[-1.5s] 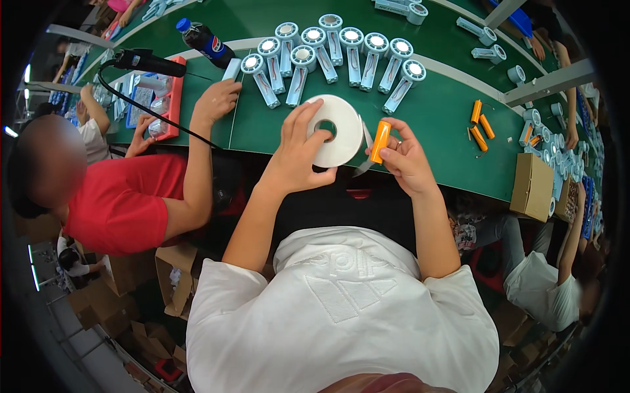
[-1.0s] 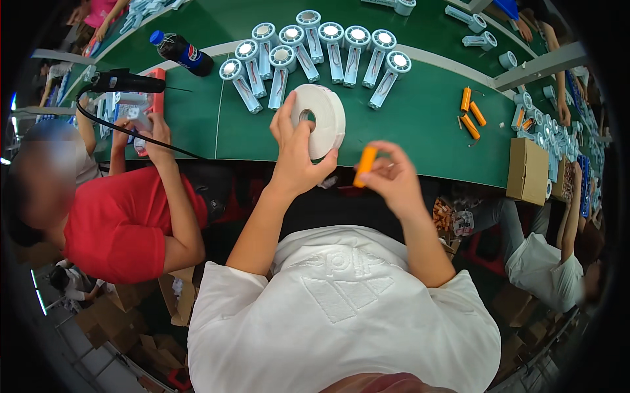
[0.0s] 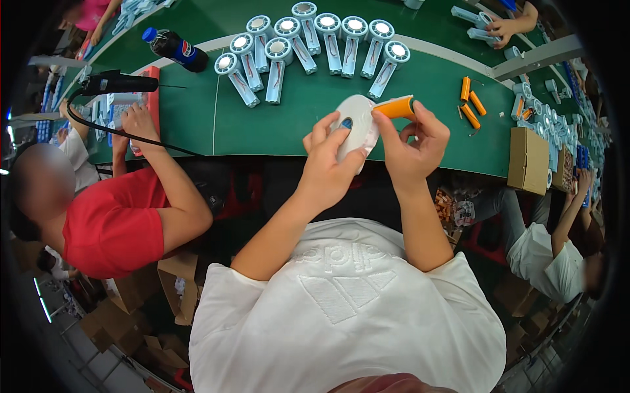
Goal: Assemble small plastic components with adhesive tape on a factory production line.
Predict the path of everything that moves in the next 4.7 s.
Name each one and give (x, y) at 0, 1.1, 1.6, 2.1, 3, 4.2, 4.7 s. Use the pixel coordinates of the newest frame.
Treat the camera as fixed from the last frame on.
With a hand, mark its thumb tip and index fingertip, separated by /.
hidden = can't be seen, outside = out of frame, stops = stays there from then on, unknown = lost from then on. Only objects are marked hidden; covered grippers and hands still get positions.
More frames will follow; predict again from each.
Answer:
white tape roll: (354, 130) (296, 121) stops
orange battery: (394, 108) (474, 132) (473, 136) (466, 126) hidden (415, 114) (417, 119)
light blue mini fan body: (389, 68) (399, 70) (418, 78) (407, 110) (393, 104) (402, 108) (405, 110)
left hand: (365, 158)/(353, 135) (368, 68)/(380, 69) (388, 74)/(393, 74) (372, 117)/(374, 115) (389, 122)/(389, 119) (388, 119)/(402, 117) (385, 118)/(400, 113)
right hand: (380, 113)/(419, 102) (456, 138)/(449, 123) (451, 144)/(446, 124) (435, 140)/(449, 124) (413, 126)/(406, 110) (415, 127)/(412, 122) (411, 125)/(410, 123)

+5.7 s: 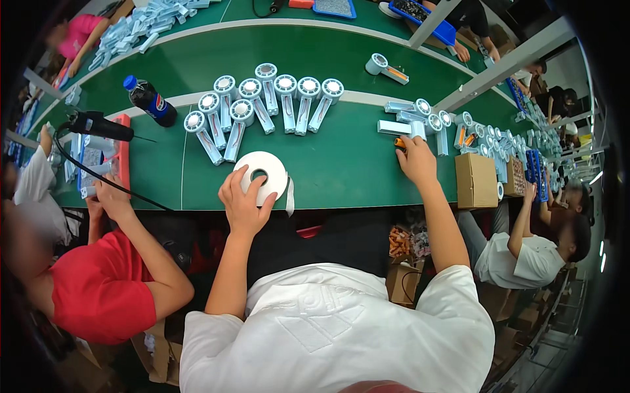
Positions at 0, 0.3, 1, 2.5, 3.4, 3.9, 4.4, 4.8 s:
white tape roll: (261, 178) (261, 178) (261, 178) (266, 173) (286, 189) (294, 183) (271, 179) (273, 181)
orange battery: (402, 142) (405, 133) (314, 198) (323, 199) (325, 183) (323, 161) (376, 145) (391, 170)
left hand: (270, 191)/(264, 180) (278, 197)/(275, 189) (317, 201)/(318, 187) (288, 201)/(268, 183) (294, 219)/(287, 198) (306, 205)/(293, 187) (287, 196)/(275, 177) (299, 118)/(309, 113)
right hand: (402, 145)/(404, 140) (401, 141)/(403, 130) (328, 196)/(326, 169) (323, 208)/(314, 179) (323, 193)/(320, 167) (316, 172)/(343, 156) (381, 149)/(387, 138) (391, 175)/(389, 155)

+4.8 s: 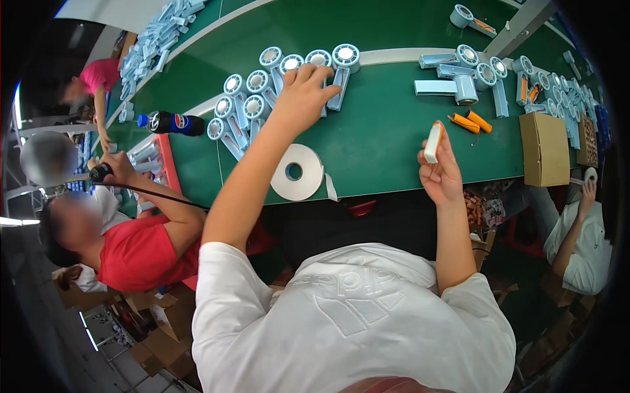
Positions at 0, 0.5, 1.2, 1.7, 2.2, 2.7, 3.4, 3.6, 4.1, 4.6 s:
orange battery: (436, 141) (462, 143) (425, 154) (391, 139) (380, 137) (379, 136) (383, 142) (383, 142) (385, 142) (392, 148)
light blue mini fan body: (342, 75) (355, 64) (385, 130) (383, 129) (382, 134) (382, 132) (384, 135) (384, 136) (383, 137) (389, 134)
left hand: (320, 96)/(330, 87) (339, 63)/(349, 61) (379, 131)/(378, 129) (382, 132)/(380, 129) (378, 131)/(376, 129) (379, 131)/(375, 130) (378, 127)/(372, 126) (378, 126)/(372, 125) (381, 130)/(384, 125) (382, 125)/(387, 122)
right hand: (437, 147)/(435, 121) (439, 157)/(462, 135) (419, 160)/(444, 160) (408, 149)/(409, 138) (402, 136)/(397, 127) (406, 143)/(399, 129) (403, 135)/(394, 121) (404, 133)/(392, 119) (405, 133)/(395, 122) (410, 135)/(397, 120)

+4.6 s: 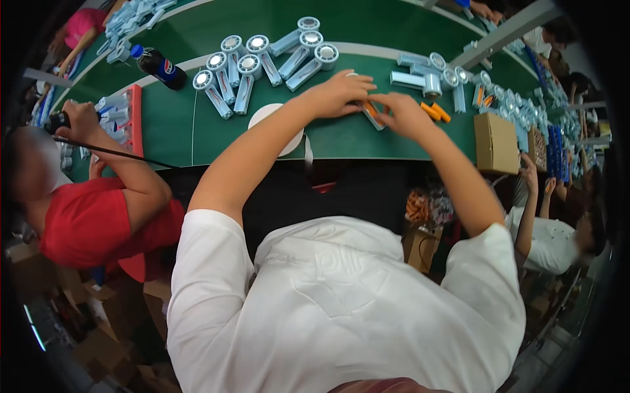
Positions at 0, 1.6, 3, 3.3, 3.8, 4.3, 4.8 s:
white tape roll: (277, 132) (277, 132) (277, 132) (277, 132) (277, 132) (274, 129) (272, 119)
orange battery: (372, 111) (400, 26) stops
orange battery: (441, 113) hidden (427, 117) (374, 143) (359, 148) (325, 132) (333, 122)
light blue mini fan body: (366, 104) (393, 18) stops
light blue mini fan body: (296, 34) (322, 40) (354, 83) stops
left hand: (356, 102)/(361, 99) (301, 72)/(289, 65) (420, 128)/(420, 124) (373, 155)/(374, 140) (298, 154)/(294, 129) (284, 156)/(273, 136) (294, 150)/(270, 129)
right hand: (380, 113)/(370, 98) (407, 41)/(407, 35) (460, 120)/(460, 123) (411, 148)/(410, 125) (357, 154)/(367, 125) (324, 137)/(324, 112) (326, 128)/(330, 93)

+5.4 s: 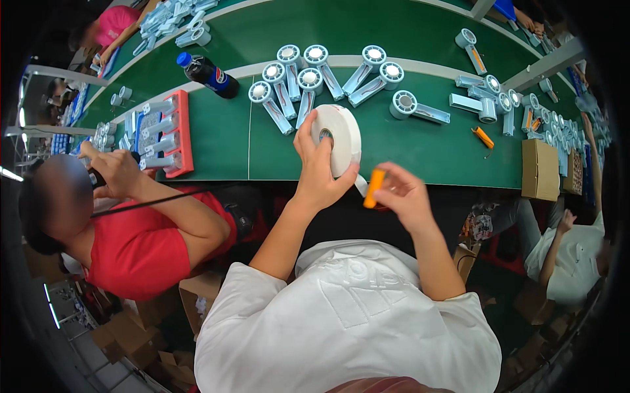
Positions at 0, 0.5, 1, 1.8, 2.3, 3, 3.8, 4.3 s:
white tape roll: (335, 140) (365, 172) (381, 162) (336, 134) stops
orange battery: (374, 189) (433, 218) (456, 218) (489, 146) (493, 151) (465, 151) (453, 144) (446, 140)
light blue mini fan body: (417, 109) (417, 109) (417, 109) (417, 109) (416, 114) (427, 139) (423, 140) (438, 138)
left hand: (358, 170)/(337, 149) (364, 197)/(359, 178) (393, 189)/(384, 166) (392, 130)/(389, 110) (400, 119)/(396, 116) (412, 145)/(415, 142) (417, 137)/(422, 134) (422, 145)/(427, 143)
right hand: (372, 202)/(370, 171) (407, 190)/(401, 158) (408, 171)/(442, 159) (459, 146)/(465, 122) (457, 149)/(461, 126) (443, 157)/(457, 147) (437, 145)/(430, 131) (438, 148)/(435, 147)

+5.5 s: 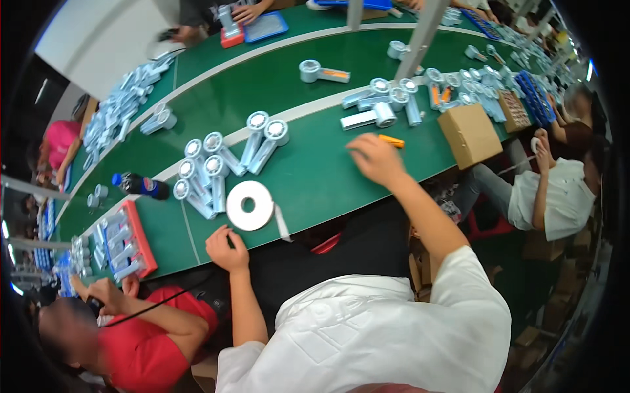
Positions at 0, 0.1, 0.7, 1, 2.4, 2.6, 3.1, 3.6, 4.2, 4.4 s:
white tape roll: (249, 205) (249, 205) (249, 205) (249, 205) (249, 205) (249, 205) (257, 211) (248, 207) (265, 216) (275, 221)
orange battery: (392, 141) (383, 153) (316, 232) (298, 249) (284, 248) (295, 249) (322, 214) (304, 206) (313, 204) (305, 207)
left hand: (232, 235)/(230, 231) (233, 237)/(232, 234) (301, 244)/(302, 225) (306, 255)/(308, 242) (290, 255)/(283, 237) (300, 256)/(293, 236) (259, 238)/(254, 215) (277, 226)/(254, 210) (283, 240)/(268, 222) (287, 247)/(276, 227)
right hand: (357, 155)/(352, 146) (382, 149)/(380, 139) (327, 228)/(318, 223) (314, 242)/(301, 227) (304, 261)/(284, 247) (303, 262)/(292, 248) (323, 223)/(313, 194) (305, 221)/(289, 187) (312, 216)/(303, 189) (306, 220)/(293, 194)

